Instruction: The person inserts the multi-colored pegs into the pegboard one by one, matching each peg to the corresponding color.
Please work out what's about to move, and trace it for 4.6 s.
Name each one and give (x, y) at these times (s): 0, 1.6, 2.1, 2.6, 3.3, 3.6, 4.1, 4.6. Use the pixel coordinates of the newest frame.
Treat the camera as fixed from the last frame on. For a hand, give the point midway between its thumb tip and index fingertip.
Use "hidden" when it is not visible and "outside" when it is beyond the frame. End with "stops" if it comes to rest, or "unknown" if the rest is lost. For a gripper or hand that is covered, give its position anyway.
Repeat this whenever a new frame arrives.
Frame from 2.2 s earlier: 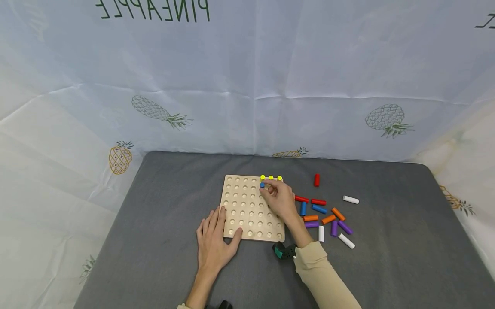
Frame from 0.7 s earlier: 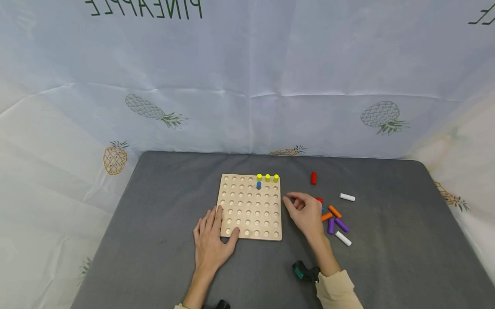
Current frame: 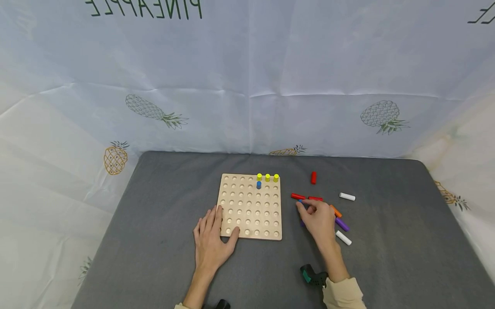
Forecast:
blue peg: (301, 202) (298, 204) (294, 197) (289, 191) (281, 187) (277, 186) (273, 186) (270, 185)
right hand: (300, 204) (296, 204) (293, 201) (288, 195) (280, 190) (276, 189) (272, 189) (269, 187)

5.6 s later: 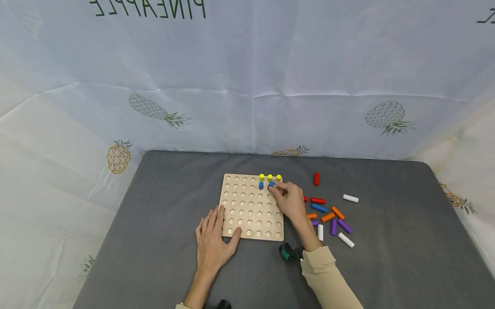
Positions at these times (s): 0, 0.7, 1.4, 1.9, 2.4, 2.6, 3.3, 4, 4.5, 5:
right hand: (271, 185) (269, 186) (278, 193) (286, 200) (296, 204) (301, 206) (314, 208) stops

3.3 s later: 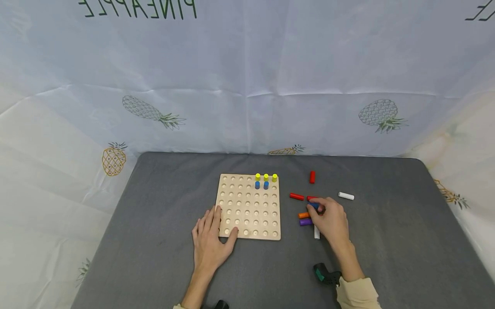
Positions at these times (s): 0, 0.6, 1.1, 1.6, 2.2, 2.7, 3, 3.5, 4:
blue peg: (314, 206) (314, 205) (314, 205) (312, 203) (307, 197) (299, 194) (293, 193) (286, 190) (281, 186)
right hand: (311, 207) (313, 206) (312, 206) (312, 205) (307, 201) (298, 198) (292, 198) (285, 193) (280, 188)

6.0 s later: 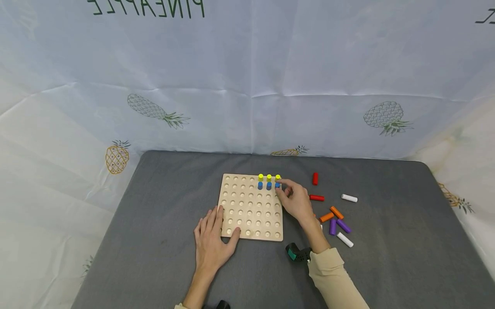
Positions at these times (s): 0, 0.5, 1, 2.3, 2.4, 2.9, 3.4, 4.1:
right hand: (276, 187) (279, 187) (285, 198) (301, 223) (302, 224) (306, 228) (306, 228) (304, 223)

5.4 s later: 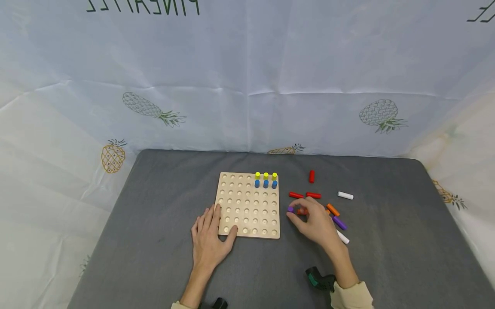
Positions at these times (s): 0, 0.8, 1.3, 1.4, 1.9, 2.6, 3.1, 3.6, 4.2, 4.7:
purple peg: (291, 209) (286, 203) (279, 199) (277, 198) (269, 193) (262, 190) (259, 190) stops
right hand: (289, 215) (284, 209) (277, 204) (275, 203) (267, 197) (258, 194) (256, 192) stops

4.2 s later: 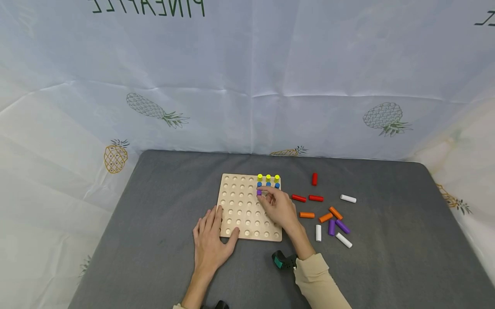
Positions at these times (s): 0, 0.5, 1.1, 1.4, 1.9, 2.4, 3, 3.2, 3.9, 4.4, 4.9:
right hand: (257, 194) (257, 194) (264, 197) (268, 202) (280, 208) (294, 213) (317, 222) (324, 223) (334, 228) (333, 226) (331, 224)

